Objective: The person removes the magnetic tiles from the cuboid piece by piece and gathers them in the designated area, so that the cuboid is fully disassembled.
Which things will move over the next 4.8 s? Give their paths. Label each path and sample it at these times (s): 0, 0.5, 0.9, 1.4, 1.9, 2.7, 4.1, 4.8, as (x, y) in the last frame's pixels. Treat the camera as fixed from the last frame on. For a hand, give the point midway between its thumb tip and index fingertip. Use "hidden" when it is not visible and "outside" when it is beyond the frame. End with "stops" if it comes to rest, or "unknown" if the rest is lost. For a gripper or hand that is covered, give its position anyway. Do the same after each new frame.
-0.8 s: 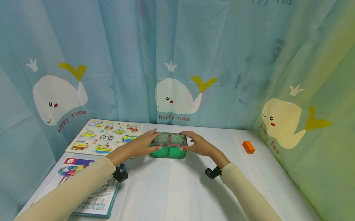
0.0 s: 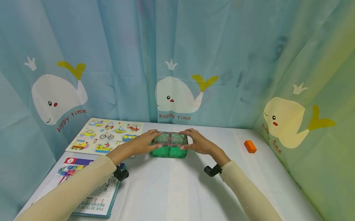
pink square magnetic tile: (178, 139) (180, 138) (190, 134) (222, 140) (233, 147) hidden (235, 149) (235, 149)
green square magnetic tile: hidden hidden hidden (186, 145) (186, 145) (186, 145) (191, 148) (214, 140)
right hand: (186, 140) (188, 138) (198, 135) (232, 142) (242, 150) (227, 144) (200, 143) (224, 136)

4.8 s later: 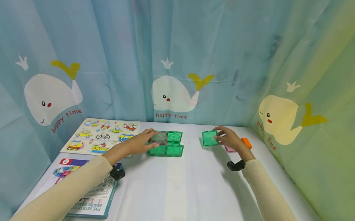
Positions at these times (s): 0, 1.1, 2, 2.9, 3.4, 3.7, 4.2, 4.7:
green square magnetic tile: (210, 138) (213, 147) stops
green square magnetic tile: (175, 151) (175, 151) (175, 151) (174, 151) (176, 150) (190, 138) (198, 143) (195, 144)
right hand: (220, 134) (223, 144) (186, 146) (182, 150) (185, 148) (199, 135) (207, 137) (204, 139)

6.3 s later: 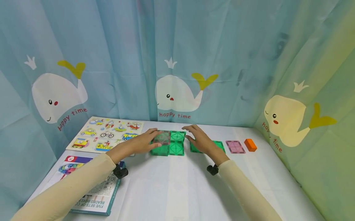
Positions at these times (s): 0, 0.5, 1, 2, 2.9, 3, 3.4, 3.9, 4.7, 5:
green square magnetic tile: (177, 136) (176, 137) (176, 137) (205, 134) (244, 163) (244, 165) (243, 168) stops
right hand: (191, 134) (184, 136) (185, 134) (215, 130) (259, 160) (259, 162) (258, 167) (240, 158) (186, 148) (184, 148)

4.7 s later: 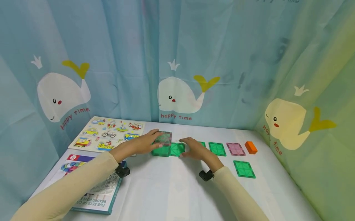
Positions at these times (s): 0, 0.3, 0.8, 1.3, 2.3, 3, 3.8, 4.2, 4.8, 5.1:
green square magnetic tile: (177, 149) (177, 149) (178, 149) (179, 149) (222, 164) (221, 168) stops
right hand: (187, 149) (185, 149) (185, 149) (187, 145) (231, 157) (227, 163) (203, 146) (180, 136) (174, 134) (174, 134)

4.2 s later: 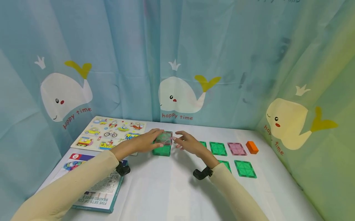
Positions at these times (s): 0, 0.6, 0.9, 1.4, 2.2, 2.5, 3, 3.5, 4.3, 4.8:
pink square magnetic tile: (164, 138) (164, 137) (164, 137) (165, 136) (190, 137) (204, 153) (201, 163) (202, 165) stops
right hand: (181, 135) (175, 134) (175, 134) (175, 133) (202, 134) (216, 149) (212, 159) (211, 163) (173, 149) (170, 147)

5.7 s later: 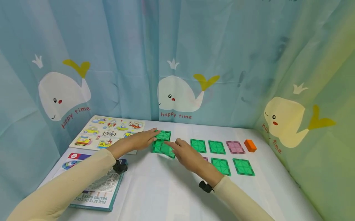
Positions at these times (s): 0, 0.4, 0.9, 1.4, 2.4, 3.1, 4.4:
green square magnetic tile: (168, 150) (201, 157) (247, 185) (253, 193) stops
right hand: (176, 149) (211, 154) (260, 179) (268, 197) (217, 160) (177, 135) (173, 129)

